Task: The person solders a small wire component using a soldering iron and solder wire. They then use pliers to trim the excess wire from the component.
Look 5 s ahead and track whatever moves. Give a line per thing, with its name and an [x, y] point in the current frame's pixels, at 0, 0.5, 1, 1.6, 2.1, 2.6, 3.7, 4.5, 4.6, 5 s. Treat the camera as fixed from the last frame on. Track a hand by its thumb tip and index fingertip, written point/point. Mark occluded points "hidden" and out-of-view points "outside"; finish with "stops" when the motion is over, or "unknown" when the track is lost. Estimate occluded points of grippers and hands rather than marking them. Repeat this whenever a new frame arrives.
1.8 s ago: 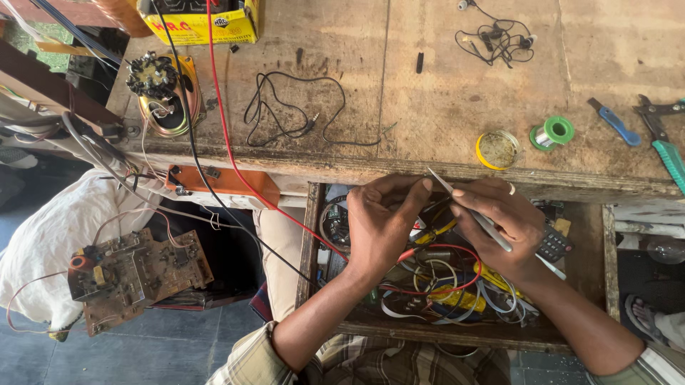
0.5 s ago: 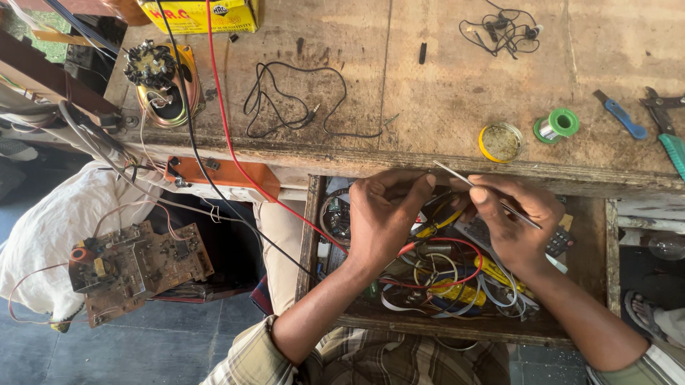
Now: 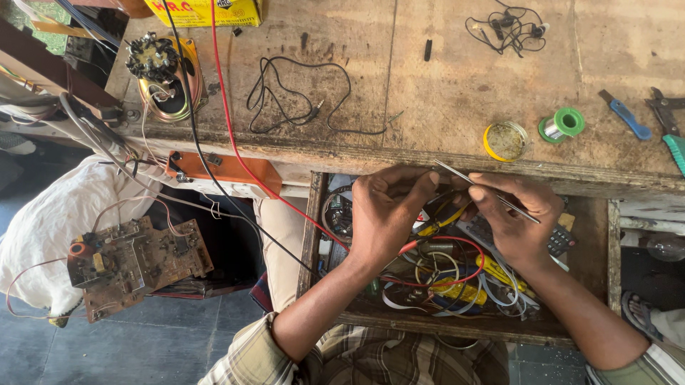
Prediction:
metal tweezers: [488, 191] [492, 190] [495, 188] [537, 181] [458, 126] [439, 124] stops
small wire component: [435, 170] [436, 169] [435, 170] [431, 170] [382, 120] [379, 115] [390, 121] [383, 123] stops
left hand: [432, 178]/[432, 176] [433, 179]/[433, 177] [434, 179]/[434, 176] [430, 181]/[428, 177] [378, 130]/[377, 118] [376, 126]/[375, 120] [389, 133]/[395, 130] [381, 135]/[387, 131] stops
right hand: [473, 190]/[472, 178] [486, 189]/[475, 176] [487, 186]/[480, 174] [504, 181]/[509, 163] [427, 170]/[424, 107] [410, 130]/[404, 112] [456, 148]/[444, 134] stops

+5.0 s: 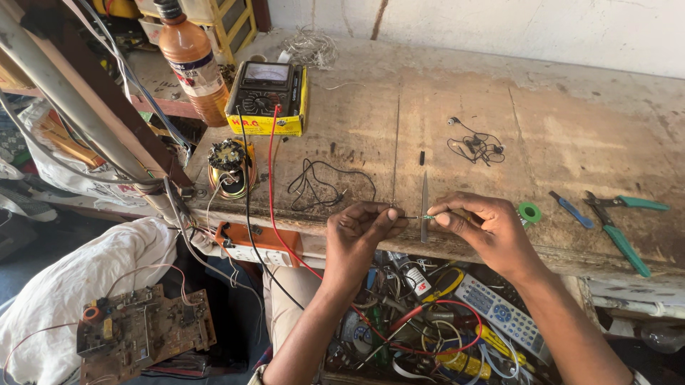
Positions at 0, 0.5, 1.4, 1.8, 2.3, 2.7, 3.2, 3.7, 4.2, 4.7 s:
thin black audio cable: [325, 185] [327, 183] [327, 184] [329, 184] [334, 185] [334, 185] [335, 184] [340, 186] [337, 184] [332, 183]
small wire component: [392, 205] [394, 206] [392, 209] [397, 210] [402, 212] [403, 215] [410, 217] [407, 213] [423, 213] [418, 211]
left hand: [391, 213]/[395, 211] [393, 214]/[398, 212] [391, 216]/[396, 214] [395, 217]/[398, 216] [402, 220]/[401, 218] [402, 223]/[400, 220] [409, 225]/[408, 222] [405, 219]/[407, 220] [424, 207]/[424, 201] [416, 204]/[416, 200]
right hand: [442, 222]/[433, 213] [443, 225]/[435, 214] [438, 228]/[436, 216] [440, 230]/[435, 221] [436, 228]/[430, 219] [434, 227]/[429, 217] [435, 226]/[428, 216] [430, 223]/[421, 219] [432, 216]/[432, 189] [427, 213]/[436, 185]

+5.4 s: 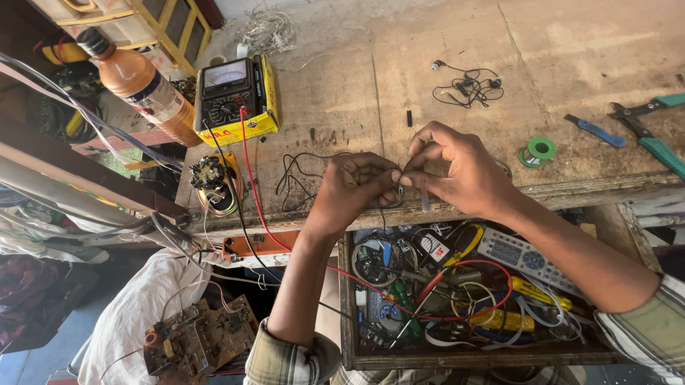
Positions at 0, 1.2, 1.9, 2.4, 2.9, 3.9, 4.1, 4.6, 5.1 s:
soldering iron with black handle: hidden hidden hidden hidden [606, 222] [498, 217] [496, 217] [497, 232] [483, 240]
thin black audio cable: [302, 179] [318, 172] [305, 173] [300, 178] [296, 180] [304, 171] stops
right hand: [403, 180]/[411, 154] [459, 171]/[463, 161] outside [580, 193]/[578, 182] [552, 247]/[547, 232] [525, 233]/[521, 217] [523, 232]/[519, 214] [518, 251]/[520, 230] [503, 263]/[503, 246]

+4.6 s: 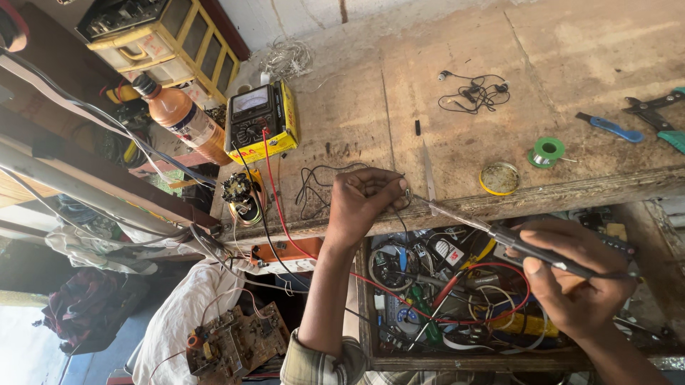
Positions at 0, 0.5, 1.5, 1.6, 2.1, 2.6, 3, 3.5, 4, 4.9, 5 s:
soldering iron with black handle: [507, 236] [493, 244] [489, 242] [489, 241] [488, 243] [488, 244] [489, 243] [507, 242] [449, 151] [459, 147] [456, 147]
right hand: [531, 255]/[531, 234] [515, 267]/[513, 250] [514, 266]/[512, 250] [515, 267]/[513, 250] [512, 267]/[510, 250] [510, 268]/[508, 251] [514, 268]/[512, 250] [527, 268]/[529, 249] [416, 204]/[438, 163] [426, 198]/[445, 163] [424, 200]/[443, 163]

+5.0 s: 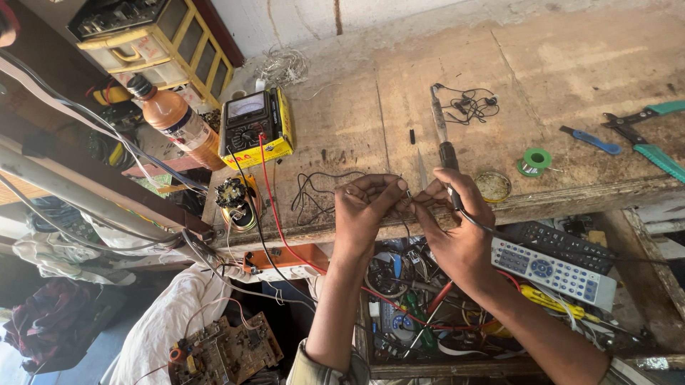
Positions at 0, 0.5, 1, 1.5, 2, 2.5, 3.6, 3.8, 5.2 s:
soldering iron with black handle: [447, 155] [520, 192] [520, 221] [515, 227] [512, 226] [510, 228] [444, 149] [445, 152] [451, 152]
right hand: [416, 205]/[435, 169] [560, 222]/[555, 191] [571, 229]/[557, 226] [555, 237]/[546, 228] [554, 238]/[546, 227] [550, 242]/[545, 228] [414, 206]/[431, 167] [414, 208]/[437, 167] [414, 207]/[437, 172]

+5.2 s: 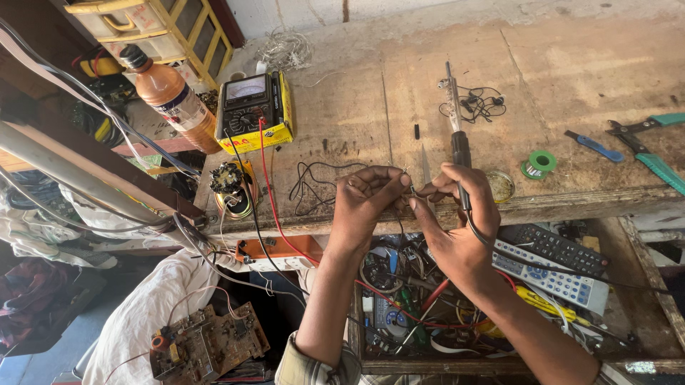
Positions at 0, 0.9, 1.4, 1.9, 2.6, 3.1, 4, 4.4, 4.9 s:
soldering iron with black handle: [460, 147] [453, 145] [452, 148] [462, 143] [465, 144] [465, 145] [456, 156] [451, 151] [443, 149]
small wire component: [412, 188] [404, 186] [401, 189] [417, 201] [417, 202] [409, 209] stops
left hand: [404, 181]/[404, 177] [391, 178]/[395, 175] [391, 183]/[398, 176] [411, 198]/[412, 191] [413, 198]/[413, 193] [400, 213]/[399, 209] [398, 220]/[398, 217] [390, 231]/[387, 219] [401, 226]/[397, 215]
right hand: [417, 201]/[446, 165] [413, 207]/[446, 161] [415, 212]/[447, 166] [428, 207]/[458, 157] [426, 209]/[461, 163] [427, 211]/[466, 161] [426, 222]/[454, 179] [428, 219]/[445, 177] [429, 217]/[440, 173]

